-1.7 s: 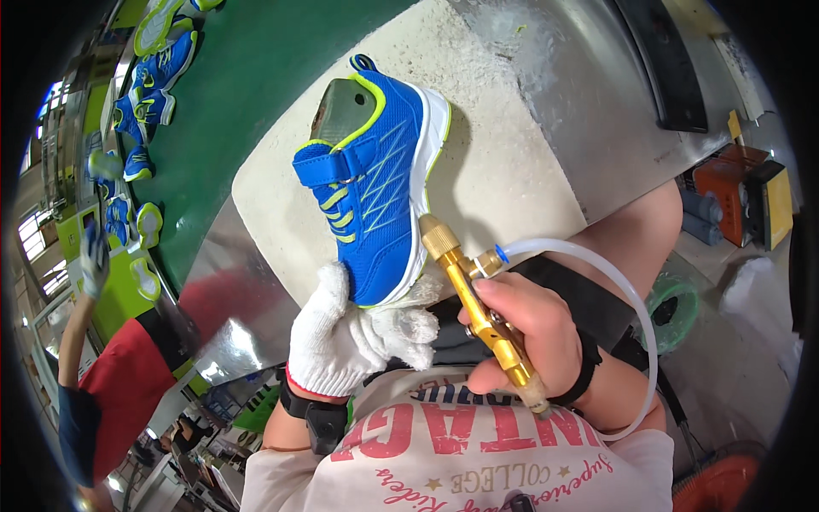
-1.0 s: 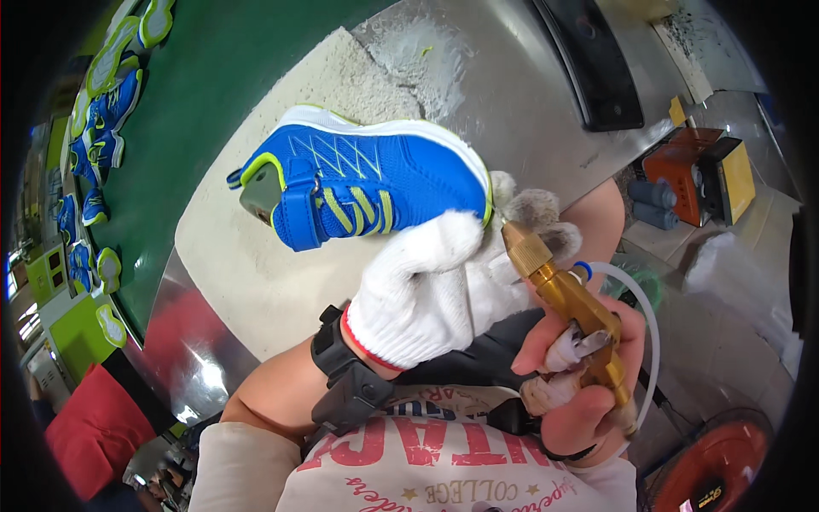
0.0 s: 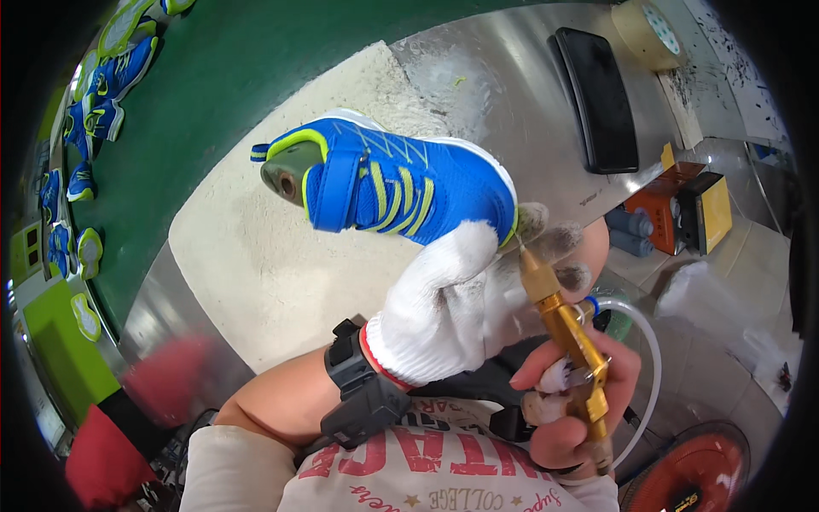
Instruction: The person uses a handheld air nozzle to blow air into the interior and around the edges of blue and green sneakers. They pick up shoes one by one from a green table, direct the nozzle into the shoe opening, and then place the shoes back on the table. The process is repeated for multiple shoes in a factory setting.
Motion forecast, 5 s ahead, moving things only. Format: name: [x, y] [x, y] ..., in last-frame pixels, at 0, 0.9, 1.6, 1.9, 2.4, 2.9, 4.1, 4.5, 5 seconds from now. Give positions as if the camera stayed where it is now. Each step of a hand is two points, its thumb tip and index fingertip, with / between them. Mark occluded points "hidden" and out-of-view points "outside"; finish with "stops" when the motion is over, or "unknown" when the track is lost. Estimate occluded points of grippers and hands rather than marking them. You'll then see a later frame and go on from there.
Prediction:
brass air nozzle with hose: [567, 339] [524, 243] [513, 156] [510, 156] [473, 245] [450, 391] [425, 349] [416, 425] [556, 397]
blue and green sneaker: [390, 183] [224, 161] outside stops
blue and green sneaker: [128, 68] [128, 68] [128, 68] [133, 70] [198, 301] [252, 317] [279, 302] [297, 322] [392, 319]
left hand: [469, 222]/[547, 220] [243, 210]/[300, 214] [140, 41]/[174, 27] [137, 72]/[144, 65] [202, 278]/[166, 207] [305, 375]/[307, 225] [212, 354]/[257, 328] [273, 388]/[353, 365] [452, 325]/[525, 286]
right hand: [548, 450]/[578, 322] [540, 310]/[533, 213] [541, 183]/[522, 148] [532, 178]/[518, 147] [458, 288]/[479, 191] outside/[466, 379] [444, 421]/[417, 328] [405, 478]/[399, 413] [560, 476]/[560, 381]

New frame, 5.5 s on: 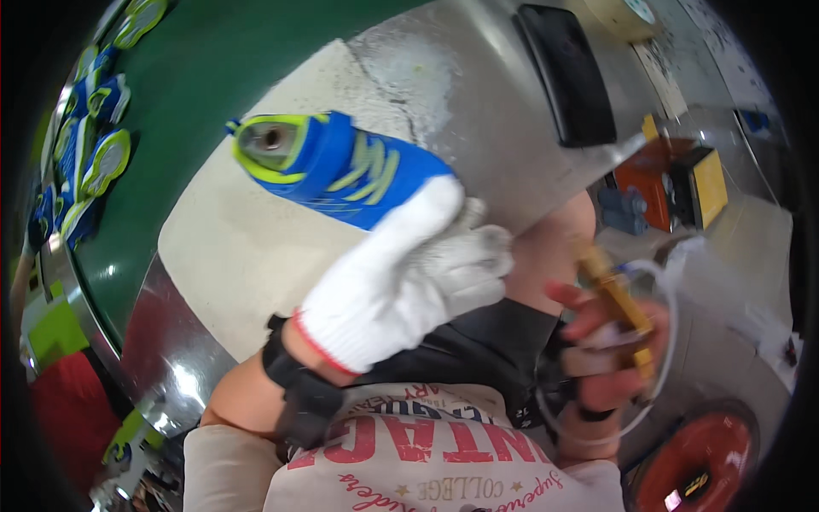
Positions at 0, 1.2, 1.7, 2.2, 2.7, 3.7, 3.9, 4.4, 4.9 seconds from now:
brass air nozzle with hose: [618, 307] [474, 119] [448, 152] [395, 377] [390, 286] [402, 308] [378, 357] [471, 387] [441, 355]
blue and green sneaker: [346, 169] outside stops
blue and green sneaker: hidden [95, 150] [86, 213] [167, 326] [137, 211] [264, 287] [263, 303] [310, 335] [277, 237]
left hand: [418, 178]/[479, 210] [227, 9]/[209, 1] [107, 220]/[76, 222] [257, 309]/[228, 214] [251, 246]/[255, 143] [204, 337]/[236, 307] [233, 359]/[287, 330] [351, 339]/[420, 311] [356, 217]/[438, 222]
right hand: [641, 404]/[627, 292] [489, 136]/[483, 115] [436, 176]/[448, 125] [453, 492]/[397, 346] [419, 422]/[398, 270] [432, 358]/[393, 298] [379, 432]/[364, 345] [493, 459]/[477, 369] [426, 430]/[450, 336]

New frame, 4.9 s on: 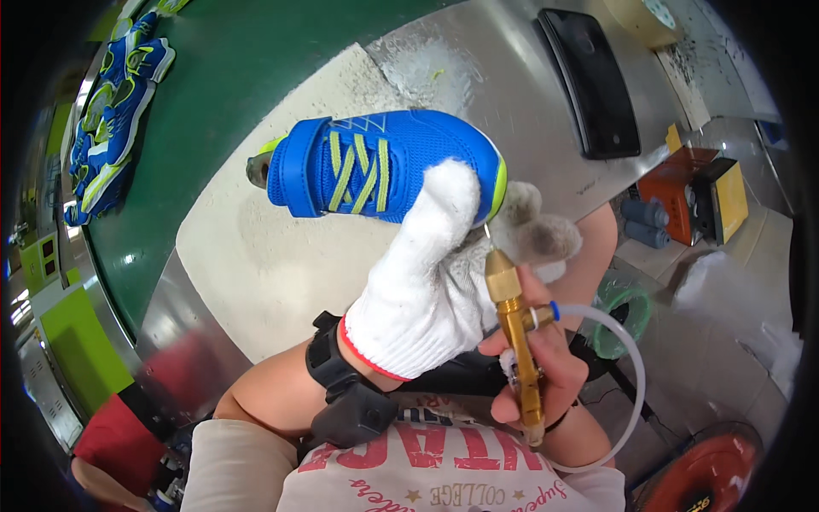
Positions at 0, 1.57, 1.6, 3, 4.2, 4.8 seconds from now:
brass air nozzle with hose: [517, 343] [507, 194] [502, 205] [447, 276] [531, 386] [490, 347]
blue and green sneaker: [384, 166] outside stops
blue and green sneaker: hidden [182, 119] [193, 156] [264, 226] [333, 291] [276, 177]
left hand: [450, 177]/[528, 196] [145, 101]/[124, 99] [153, 128]/[131, 121] [158, 178]/[196, 145] [395, 319]/[484, 278] [382, 193]/[463, 204]
right hand: [490, 427]/[529, 322] [491, 224]/[506, 168] [483, 240]/[504, 171] [527, 360]/[443, 258] [559, 474]/[539, 350] [461, 445]/[514, 336]

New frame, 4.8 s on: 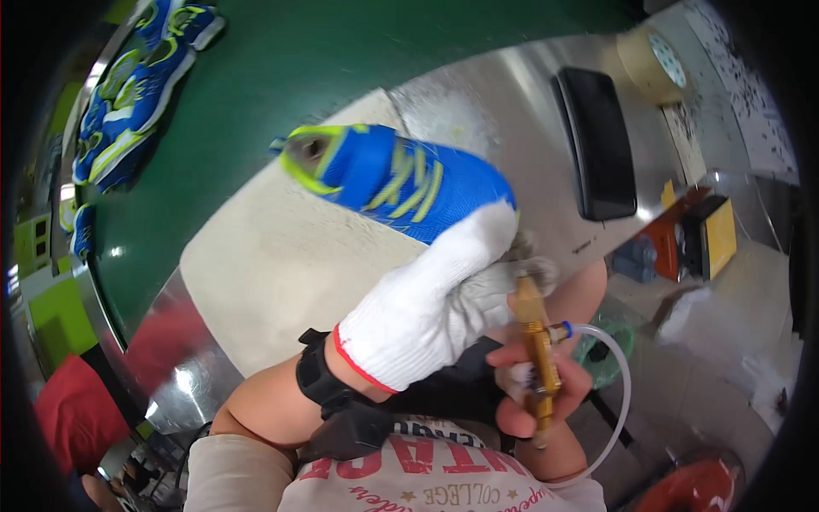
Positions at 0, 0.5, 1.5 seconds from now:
brass air nozzle with hose: [537, 352] [534, 181] [515, 198]
blue and green sneaker: [397, 183] outside outside
blue and green sneaker: [156, 87] [156, 87] [205, 60]
left hand: [478, 216]/[525, 234] outside [216, 87]/[181, 63]
right hand: [506, 439]/[559, 342] [569, 207]/[530, 173] [515, 214]/[517, 173]

